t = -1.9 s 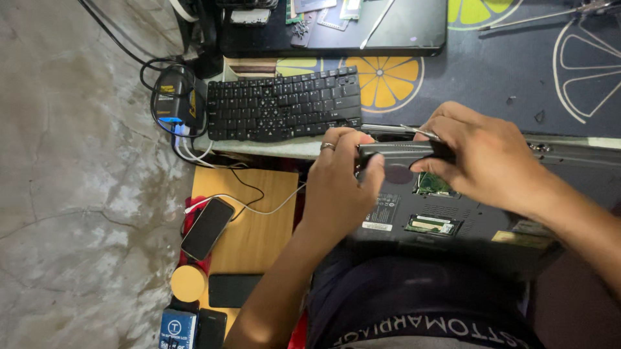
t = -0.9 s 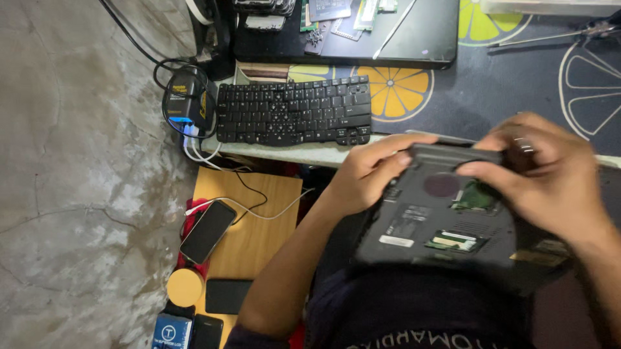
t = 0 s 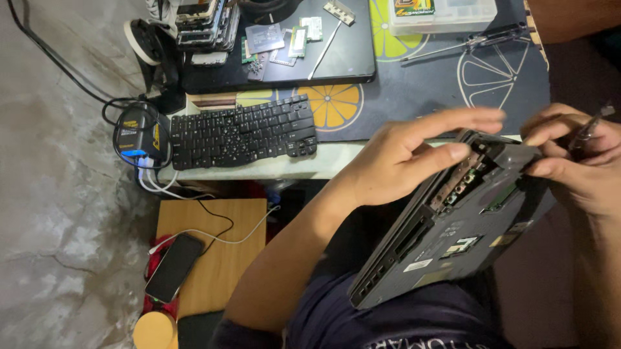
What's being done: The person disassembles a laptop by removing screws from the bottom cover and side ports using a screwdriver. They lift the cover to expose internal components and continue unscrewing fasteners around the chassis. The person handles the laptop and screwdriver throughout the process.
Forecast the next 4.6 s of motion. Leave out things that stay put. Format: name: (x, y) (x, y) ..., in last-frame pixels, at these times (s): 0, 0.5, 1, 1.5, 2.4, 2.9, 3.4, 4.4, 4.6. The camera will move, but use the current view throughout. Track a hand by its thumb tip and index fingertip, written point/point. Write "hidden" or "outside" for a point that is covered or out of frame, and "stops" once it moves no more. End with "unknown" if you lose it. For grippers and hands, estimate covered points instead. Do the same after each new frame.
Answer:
dark gray Acer laptop: (456, 223) (463, 222) (455, 221) (443, 215) (434, 207) (428, 242) (442, 208) stops
small red-capped precision screwdriver: (585, 134) (578, 135) (568, 142) (557, 135) (561, 104) (618, 118) (585, 130) (590, 134) (589, 135)
left hand: (468, 150)/(489, 117) (438, 209)/(428, 171) (421, 205)/(424, 172) (403, 202)/(407, 156) (436, 168)/(452, 113) (516, 178)/(537, 98) (533, 116)/(556, 97) (534, 122)/(551, 109) (533, 123)/(553, 110)
right hand: (529, 167)/(530, 143) (515, 167)/(521, 144) (505, 167)/(511, 156) (498, 163)/(504, 145) (500, 132)/(512, 131) (552, 153)/(553, 134) (547, 139)/(544, 132) (548, 137)/(574, 118) (553, 141)/(574, 126)

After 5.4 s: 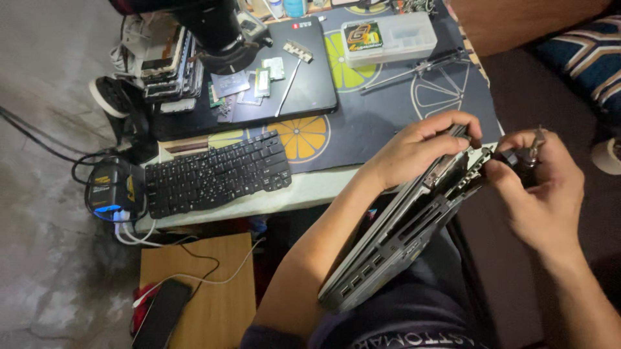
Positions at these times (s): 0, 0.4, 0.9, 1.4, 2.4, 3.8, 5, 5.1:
dark gray Acer laptop: (408, 228) (402, 225) (405, 226) (410, 231) (431, 234) (417, 204) (384, 196) (385, 198)
small red-capped precision screwdriver: (533, 152) (526, 155) (526, 152) (533, 153) (536, 167) (501, 122) (457, 172) (456, 176)
left hand: (463, 142)/(477, 135) (453, 137)/(468, 130) (455, 140)/(469, 134) (474, 143)/(496, 125) (491, 167)/(474, 154) (430, 144)/(429, 140) (367, 124)/(367, 122) (366, 125)/(367, 124)
right hand: (491, 163)/(504, 150) (493, 162)/(510, 155) (492, 164)/(507, 156) (494, 163)/(509, 151) (495, 172)/(511, 160) (469, 133)/(458, 122) (445, 183)/(440, 170) (443, 185)/(440, 169)

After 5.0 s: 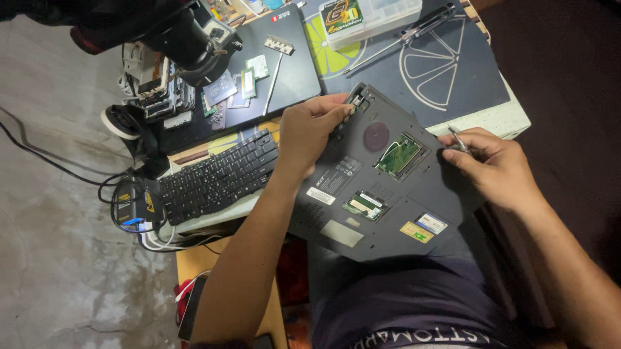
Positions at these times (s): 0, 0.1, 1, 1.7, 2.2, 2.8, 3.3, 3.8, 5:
dark gray Acer laptop: (378, 179) (379, 181) (374, 185) (384, 195) (362, 213) (371, 228) (369, 233) (348, 233) (350, 220)
small red-capped precision screwdriver: (460, 142) (459, 148) (449, 149) (465, 142) (433, 172) (437, 232) (432, 215) (413, 216) (428, 183)
left hand: (347, 108)/(349, 106) (346, 110)/(350, 107) (342, 122)/(343, 121) (362, 142)/(362, 135) (323, 171)/(307, 165) (315, 248)/(317, 221) (329, 247)/(293, 228) (278, 234)/(265, 226) (320, 219)/(306, 191)
right hand: (447, 157)/(442, 143) (444, 160)/(440, 142) (432, 162)/(432, 144) (442, 157)/(443, 137) (408, 198)/(401, 159) (421, 251)/(401, 221) (421, 243)/(403, 217) (399, 233)/(398, 228) (412, 198)/(405, 191)

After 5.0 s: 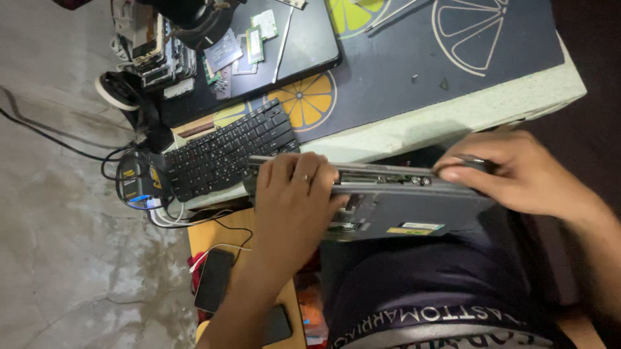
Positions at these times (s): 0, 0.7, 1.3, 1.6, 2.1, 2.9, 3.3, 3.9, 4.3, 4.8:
dark gray Acer laptop: (378, 202) (386, 181) (387, 183) (386, 185) (389, 184) (370, 181) (364, 176) (374, 167) (369, 172) (441, 148)
small red-capped precision screwdriver: (471, 162) (480, 166) (467, 147) (459, 134) (472, 141) (421, 83) (336, 2) (339, 23) (341, 37) (341, 37)
thin metal pry tool: (283, 45) (283, 45) (283, 45) (283, 45) (283, 45) (283, 45) (283, 45) (292, 88) (350, 6) hidden
left hand: (345, 200)/(332, 171) (366, 158)/(357, 123) (361, 162)/(347, 125) (360, 162)/(347, 131) (357, 159)/(354, 116) (275, 224)/(258, 208) (264, 225)/(264, 213) (272, 215)/(274, 207) (263, 218)/(281, 203) (318, 159)/(319, 164)
right hand: (449, 178)/(440, 169) (454, 185)/(476, 152) (442, 179)/(466, 141) (438, 182)/(467, 138) (445, 180)/(465, 142) (432, 96)/(430, 80) (352, 22)/(346, 12) (293, 88)/(280, 82) (360, 20)/(358, 22) (522, 137)/(525, 125)

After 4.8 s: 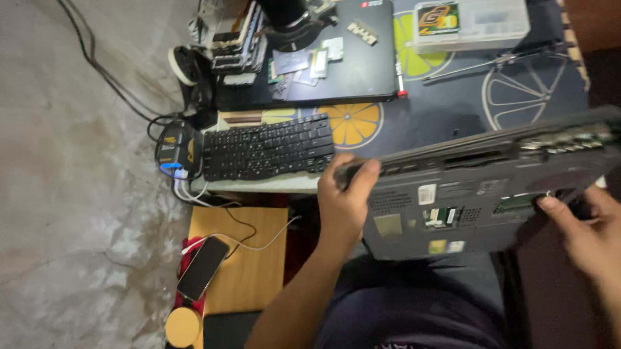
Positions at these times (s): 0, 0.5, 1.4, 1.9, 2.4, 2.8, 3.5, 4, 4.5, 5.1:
dark gray Acer laptop: (475, 189) (475, 196) (440, 173) (440, 177) (440, 174) (445, 182) (462, 200) (457, 198) (453, 184) (448, 182)
thin metal pry tool: hidden hidden (449, 162) (443, 157) (437, 152) (462, 152) (495, 137) (519, 126) (520, 127) (513, 121)
left hand: (371, 170)/(368, 175) (380, 163)/(372, 155) (409, 184)/(381, 159) (409, 186)/(385, 160) (406, 178)/(385, 156) (407, 174)/(405, 152) (415, 163)/(391, 125) (410, 178)/(392, 147) (406, 182)/(385, 154) (418, 183)/(382, 155)
right hand: (543, 199)/(546, 189) (523, 230)/(528, 217) (571, 63)/(522, 134) (570, 149)/(504, 190) (480, 29)/(474, 93) (612, 116)/(533, 164) (526, 91)/(509, 82) (491, 152)/(476, 132) (505, 168)/(464, 139) (495, 168)/(458, 148)

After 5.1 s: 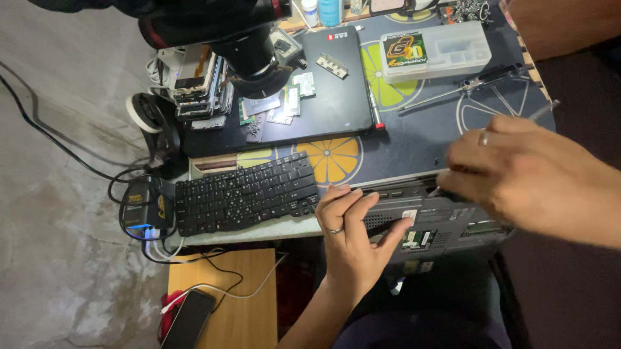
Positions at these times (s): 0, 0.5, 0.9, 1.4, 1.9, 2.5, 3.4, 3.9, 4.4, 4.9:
dark gray Acer laptop: (441, 221) (439, 216) (438, 216) (428, 223) (428, 220) (429, 216) (422, 220) (426, 223) stops
thin metal pry tool: (490, 150) (478, 133) (417, 183) (376, 181) (371, 183) (365, 186) (363, 186) (359, 194) (446, 190) (423, 204)
left hand: (410, 221)/(373, 197) (408, 223)/(370, 200) (408, 222)/(370, 199) (382, 218)/(338, 182) (377, 214)/(332, 182) (378, 219)/(332, 184) (367, 218)/(331, 202) (368, 227)/(333, 213) (368, 230)/(334, 212) (356, 228)/(334, 213)
right hand: (482, 200)/(444, 182) (478, 183)/(439, 172) (454, 186)/(422, 173) (414, 187)/(379, 171) (406, 179)/(374, 170) (374, 187)/(364, 187) (366, 184)/(359, 183) (363, 195)/(358, 191) (433, 219)/(419, 187) (416, 223)/(431, 183)

